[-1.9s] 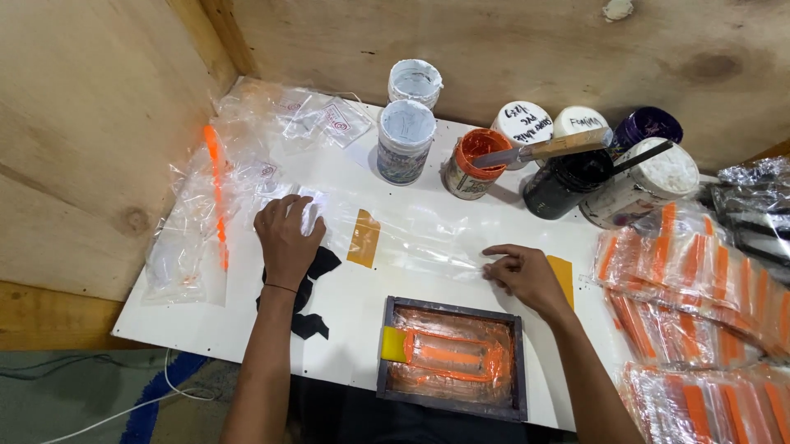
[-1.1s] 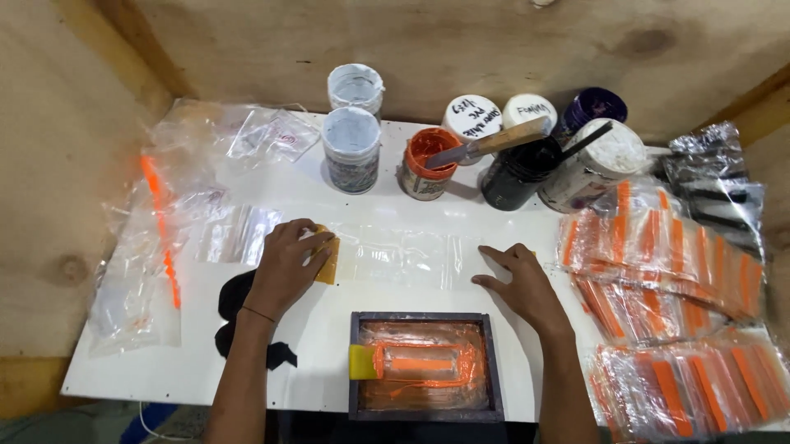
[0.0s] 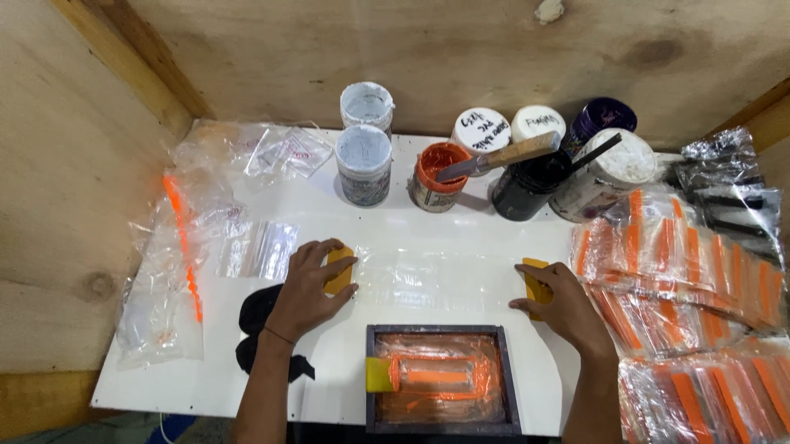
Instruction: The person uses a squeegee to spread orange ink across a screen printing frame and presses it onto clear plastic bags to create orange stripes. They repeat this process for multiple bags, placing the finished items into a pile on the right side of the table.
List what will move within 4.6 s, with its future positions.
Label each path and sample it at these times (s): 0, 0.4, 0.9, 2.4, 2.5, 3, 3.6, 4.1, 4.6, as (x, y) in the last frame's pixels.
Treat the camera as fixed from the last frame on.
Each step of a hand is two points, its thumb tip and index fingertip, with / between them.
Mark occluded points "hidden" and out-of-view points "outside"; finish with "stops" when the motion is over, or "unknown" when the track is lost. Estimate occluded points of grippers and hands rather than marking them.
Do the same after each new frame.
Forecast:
dark screen printing frame: (442, 379) (442, 379) (442, 379) (437, 369) (426, 361) (377, 278) (373, 273) stops
small yellow squeegee: (380, 375) (380, 375) (380, 375) (376, 355) (373, 331) (372, 224) stops
left hand: (355, 286)/(356, 261) (357, 287)/(361, 260) (356, 287)/(361, 260) (356, 270)/(364, 257) (337, 252)/(342, 246) (330, 250)/(328, 235) (337, 245)/(338, 229) stops
right hand: (518, 306)/(518, 269) (516, 306)/(517, 270) (521, 305)/(523, 269) (433, 323)/(423, 320) (436, 320)/(428, 306) (408, 267)/(419, 259) (408, 268)/(417, 261) (404, 269)/(417, 261) (405, 250)/(413, 246)

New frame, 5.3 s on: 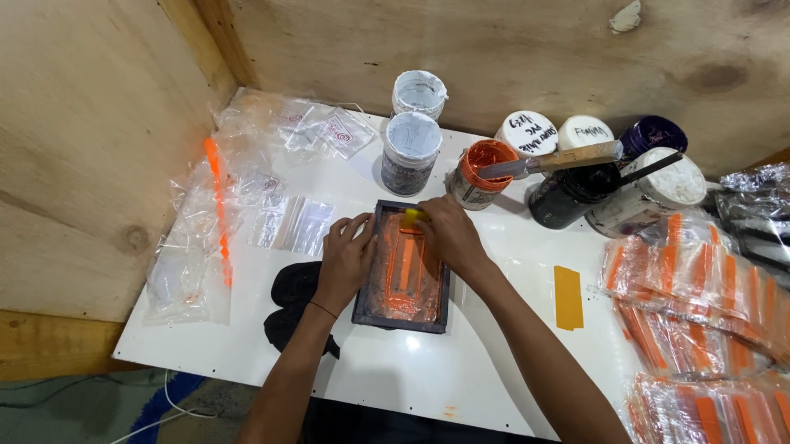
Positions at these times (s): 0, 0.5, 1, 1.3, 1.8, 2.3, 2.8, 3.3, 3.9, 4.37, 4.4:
small yellow squeegee: (412, 218) (407, 235) (406, 248) (404, 264) (401, 288) (405, 291) (412, 219) (420, 213) stops
left hand: (374, 237)/(375, 218) (374, 238)/(376, 218) (374, 238)/(376, 218) (374, 239)/(376, 219) (374, 239)/(375, 218) (374, 240)/(376, 219) (373, 240)/(376, 219) (368, 232)/(369, 217) (382, 253)/(371, 231) stops
right hand: (415, 223)/(416, 213) (415, 248)/(410, 239) (415, 259)/(409, 253) (415, 273)/(408, 269) (411, 305)/(405, 292) (411, 300)/(409, 290) (418, 221)/(414, 216) (480, 260)/(475, 249) (454, 284)/(452, 264) stops

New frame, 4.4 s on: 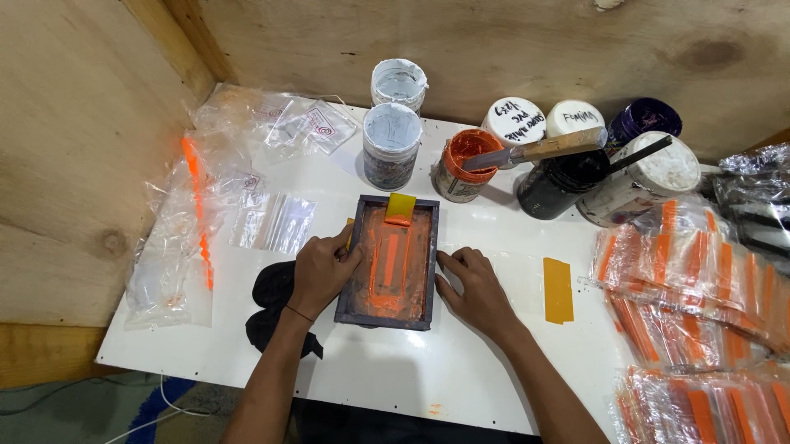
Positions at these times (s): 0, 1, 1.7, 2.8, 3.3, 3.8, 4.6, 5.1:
dark screen printing frame: (389, 260) (391, 262) (393, 263) (394, 262) (404, 267) (451, 261) (434, 263) (427, 266)
small yellow squeegee: (400, 207) (400, 207) (400, 207) (400, 207) (414, 212) (453, 207) (444, 210) (434, 216)
left hand: (358, 249)/(353, 229) (358, 246)/(353, 228) (360, 247)/(353, 228) (359, 248)/(353, 227) (371, 253)/(365, 230) (372, 252)/(376, 242) stops
right hand: (438, 278)/(434, 258) (435, 278)/(436, 261) (434, 278)/(435, 258) (451, 263)/(447, 248) (440, 269)/(457, 238) (489, 261)/(494, 232) (475, 266)/(486, 238) (464, 267)/(475, 241)

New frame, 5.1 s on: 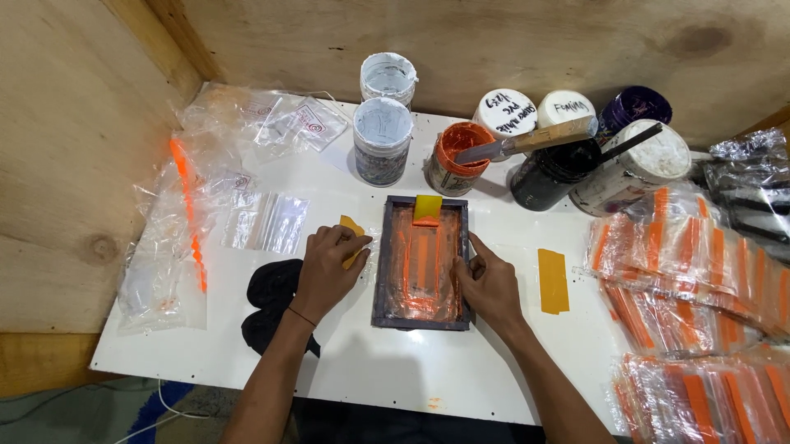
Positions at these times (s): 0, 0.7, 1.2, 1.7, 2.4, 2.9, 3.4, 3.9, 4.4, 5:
small yellow squeegee: (427, 210) (427, 210) (427, 210) (427, 210) (420, 210) (422, 219) (421, 231) (421, 246) (420, 270) (419, 295)
left hand: (367, 251)/(369, 240) (367, 251)/(369, 239) (367, 251)/(370, 239) (366, 251)/(369, 241) (361, 245)/(365, 235) (397, 282)/(401, 272) (419, 321)/(426, 319) stops
right hand: (459, 261)/(469, 235) (459, 261)/(470, 237) (453, 261)/(473, 240) (478, 241)/(475, 229) (431, 210)/(426, 196) (426, 223)/(424, 217) (441, 240)/(422, 233) (435, 262)/(420, 244) (429, 297)/(422, 270) (430, 309)/(420, 292)

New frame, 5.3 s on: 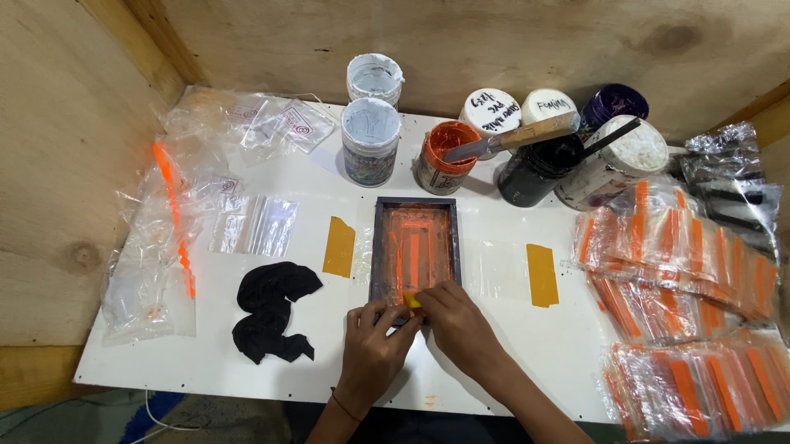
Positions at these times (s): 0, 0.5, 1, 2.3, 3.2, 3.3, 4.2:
dark screen printing frame: (416, 259) (416, 260) (417, 260) (415, 260) (436, 254) (450, 253) (482, 264)
small yellow squeegee: (413, 300) (416, 213) (420, 209) (420, 209) (442, 200) (458, 199) (488, 209)
left hand: (414, 318)/(420, 313) (409, 316)/(418, 318) (419, 325)/(420, 318) (361, 260)/(369, 239) stops
right hand: (425, 308)/(413, 300) (426, 212)/(420, 219) (441, 205)/(440, 188) (451, 249)/(459, 226) (469, 246)/(480, 219) (485, 247)/(493, 219) (518, 258)/(524, 232)

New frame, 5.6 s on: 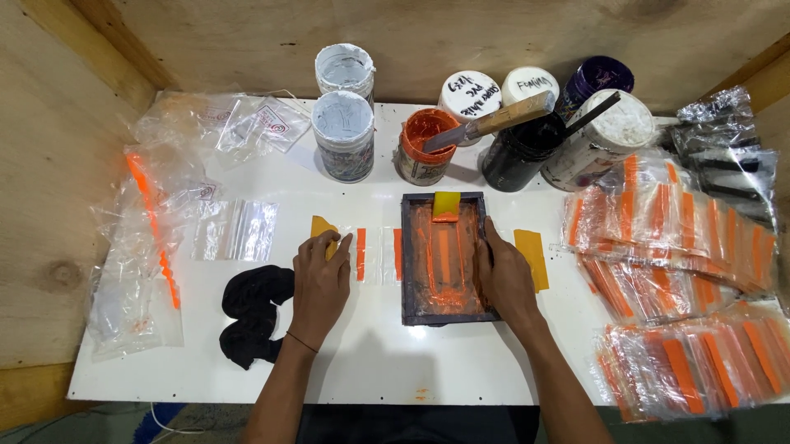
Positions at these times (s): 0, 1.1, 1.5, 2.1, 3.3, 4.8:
small yellow squeegee: (446, 206) (446, 206) (446, 206) (446, 206) (443, 210) (440, 263)
left hand: (346, 258)/(351, 238) (344, 258)/(351, 238) (345, 258)/(350, 238) (345, 257)/(350, 237) (449, 335)/(455, 329) (445, 328)/(453, 318)
right hand: (480, 245)/(486, 224) (481, 245)/(485, 223) (483, 244)/(488, 221) (480, 245)/(487, 223) (446, 207)/(444, 193) (451, 284)/(440, 257)

